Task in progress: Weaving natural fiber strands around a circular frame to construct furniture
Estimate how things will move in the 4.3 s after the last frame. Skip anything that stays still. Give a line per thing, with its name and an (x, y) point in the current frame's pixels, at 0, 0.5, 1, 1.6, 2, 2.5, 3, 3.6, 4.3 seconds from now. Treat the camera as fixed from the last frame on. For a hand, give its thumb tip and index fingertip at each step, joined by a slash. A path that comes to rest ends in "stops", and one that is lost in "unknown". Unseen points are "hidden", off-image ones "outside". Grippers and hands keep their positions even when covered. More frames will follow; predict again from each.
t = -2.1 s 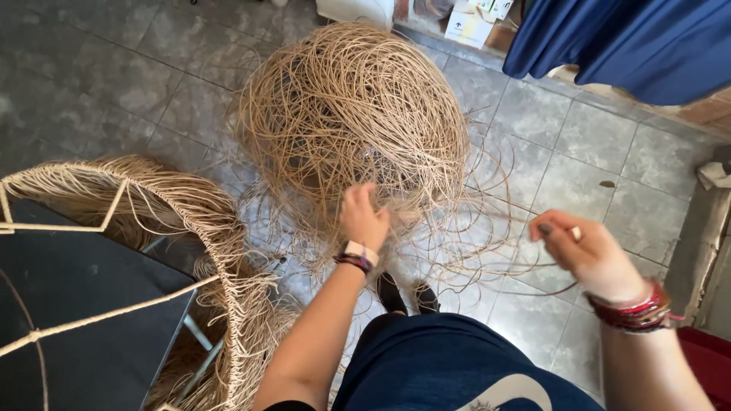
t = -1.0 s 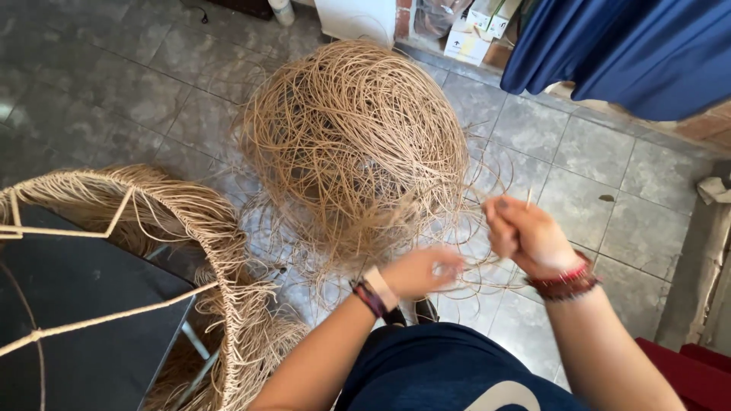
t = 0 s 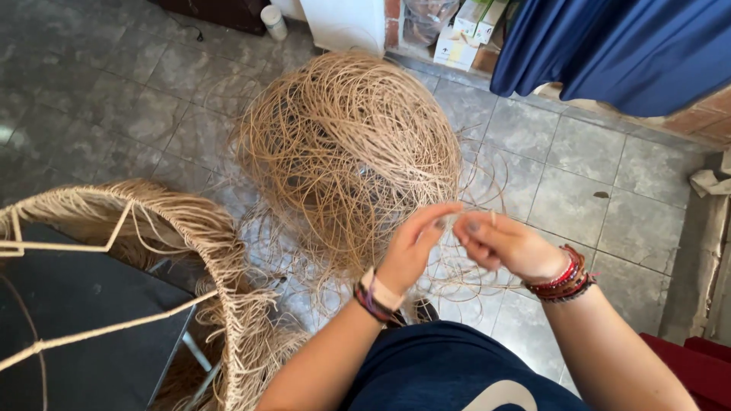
long tan fiber strand: (459, 212) (474, 258) (460, 224) (513, 250) (505, 282) (502, 259) (489, 270) (457, 298) (303, 396)
left hand: (445, 227)/(462, 215) (496, 258)/(518, 242) (377, 190)/(398, 180) (461, 260)/(464, 258) (512, 303)/(496, 245) (452, 314)/(431, 264) (401, 315)/(392, 314) (410, 343)/(399, 325) outside/(301, 404)
right hand: (470, 220)/(462, 243) (467, 272)/(471, 295) (551, 253)/(539, 264) (569, 257)/(563, 265) (534, 277)/(542, 282) (559, 263)/(565, 266) (589, 245)/(595, 253) (498, 276)/(503, 276) (304, 390)/(315, 380)

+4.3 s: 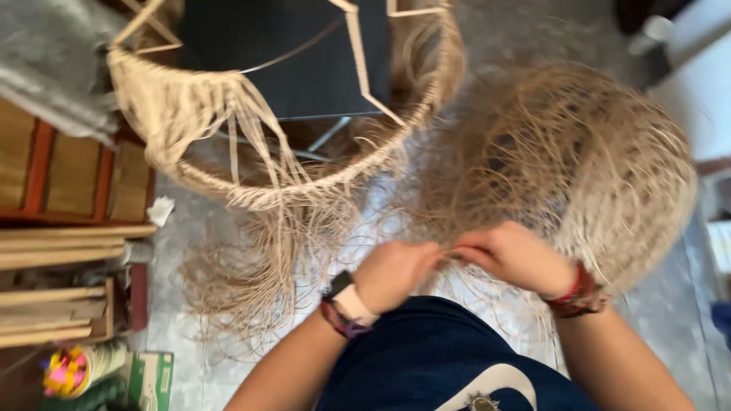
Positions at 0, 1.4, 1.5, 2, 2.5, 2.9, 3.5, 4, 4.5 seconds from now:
long tan fiber strand: (445, 253) (255, 56) (236, 33) (314, 68) (315, 52) (305, 56) (309, 80) (304, 81) (300, 87)
left hand: (434, 258)/(434, 254) (297, 92)/(297, 75) (309, 96)/(300, 72) (332, 99)/(334, 103) (310, 56)/(302, 57) (319, 65)/(313, 67) (345, 108)/(346, 118) (345, 114)/(350, 113) (337, 120)/(341, 122)
right hand: (454, 252)/(459, 258) (309, 29)/(290, 26) (291, 24)/(275, 15) (324, 75)/(308, 72) (327, 57)/(323, 50) (330, 70)/(328, 75) (314, 79)/(316, 81) (306, 81)/(309, 85) (305, 86)/(306, 91)

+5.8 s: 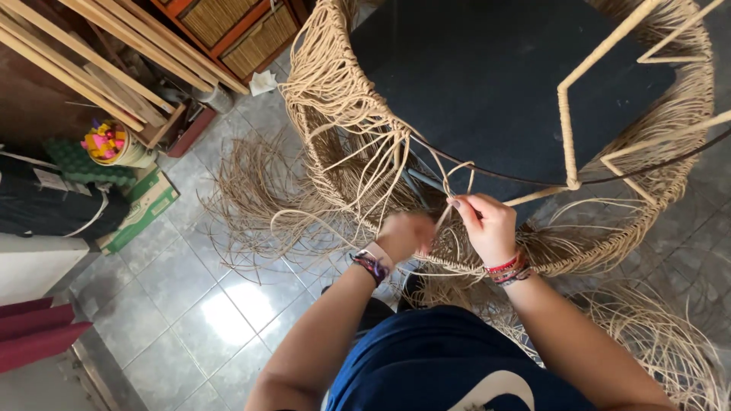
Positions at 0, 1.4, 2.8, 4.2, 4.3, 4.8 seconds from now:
long tan fiber strand: (447, 194) (445, 184) (473, 160) (458, 180) (458, 178) (334, 190)
left hand: (432, 237)/(437, 243) (434, 233)/(439, 248) (464, 123)/(468, 123) (442, 199)/(449, 214) (444, 196)/(452, 208) (280, 238)/(278, 235)
right hand: (455, 198)/(451, 201) (451, 201)/(444, 199) (469, 207)/(465, 204) (484, 180)/(482, 169) (473, 173)/(471, 167) (415, 142)/(414, 134)

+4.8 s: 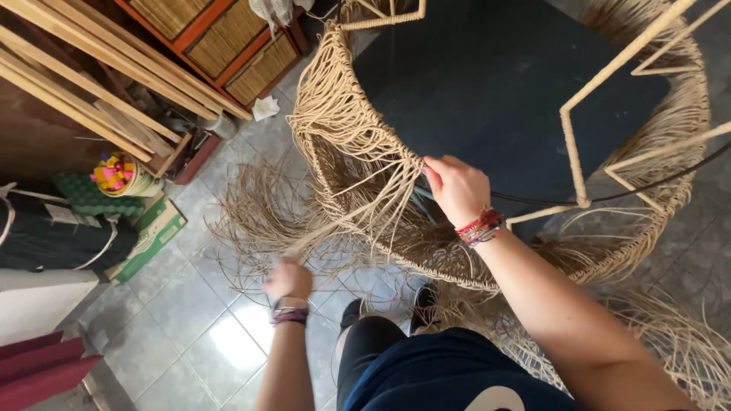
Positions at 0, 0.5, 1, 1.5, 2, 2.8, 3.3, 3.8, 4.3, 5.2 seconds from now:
long tan fiber strand: (348, 217) (398, 214) hidden hidden hidden hidden hidden hidden hidden hidden
left hand: (294, 264)/(292, 260) (381, 283)/(388, 273) outside outside outside outside outside outside outside outside
right hand: (425, 168)/(423, 161) (456, 275)/(466, 246) outside outside outside outside outside outside outside outside

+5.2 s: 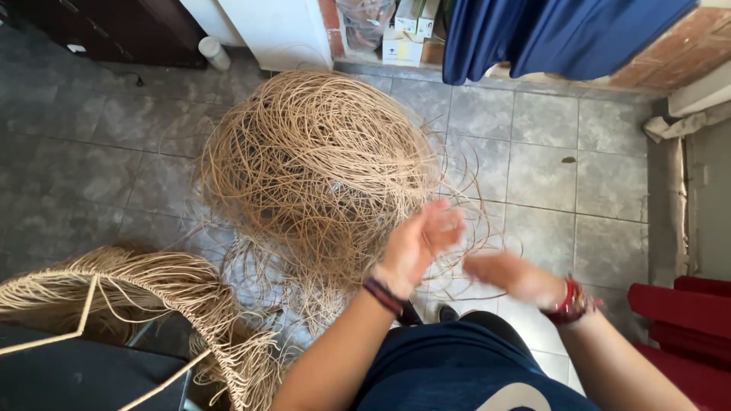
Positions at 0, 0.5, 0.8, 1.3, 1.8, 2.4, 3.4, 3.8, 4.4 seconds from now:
long tan fiber strand: (463, 249) (474, 230) (466, 212) (450, 213) (448, 257) (445, 260) (441, 238) (440, 235) (483, 250)
left hand: (424, 209)/(446, 201) (445, 231)/(468, 230) (458, 228)/(476, 246) (440, 217)/(461, 225) (430, 201)/(454, 211) (414, 200)/(435, 199) (419, 180)/(435, 188) (412, 178)/(426, 195) (451, 258)/(439, 260)
right hand: (478, 259)/(465, 266) (486, 230)/(469, 238) (486, 237)/(458, 236) (481, 255)/(459, 256) (472, 278)/(465, 291) (478, 273)/(464, 282) (456, 278)/(469, 296) (459, 267)/(455, 247) (522, 249)/(524, 256)

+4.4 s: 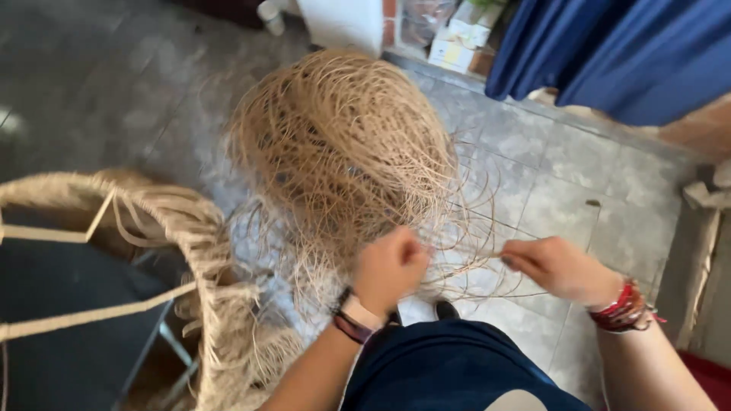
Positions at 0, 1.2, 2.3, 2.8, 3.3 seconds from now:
long tan fiber strand: (466, 252) (353, 362) outside (156, 408) (128, 398)
left hand: (432, 250)/(419, 250) (364, 404)/(312, 375) outside outside (162, 401)/(170, 401)
right hand: (505, 262)/(505, 270) (366, 357)/(363, 348) (182, 387)/(185, 386) (147, 369)/(143, 367) (105, 397)/(102, 404)

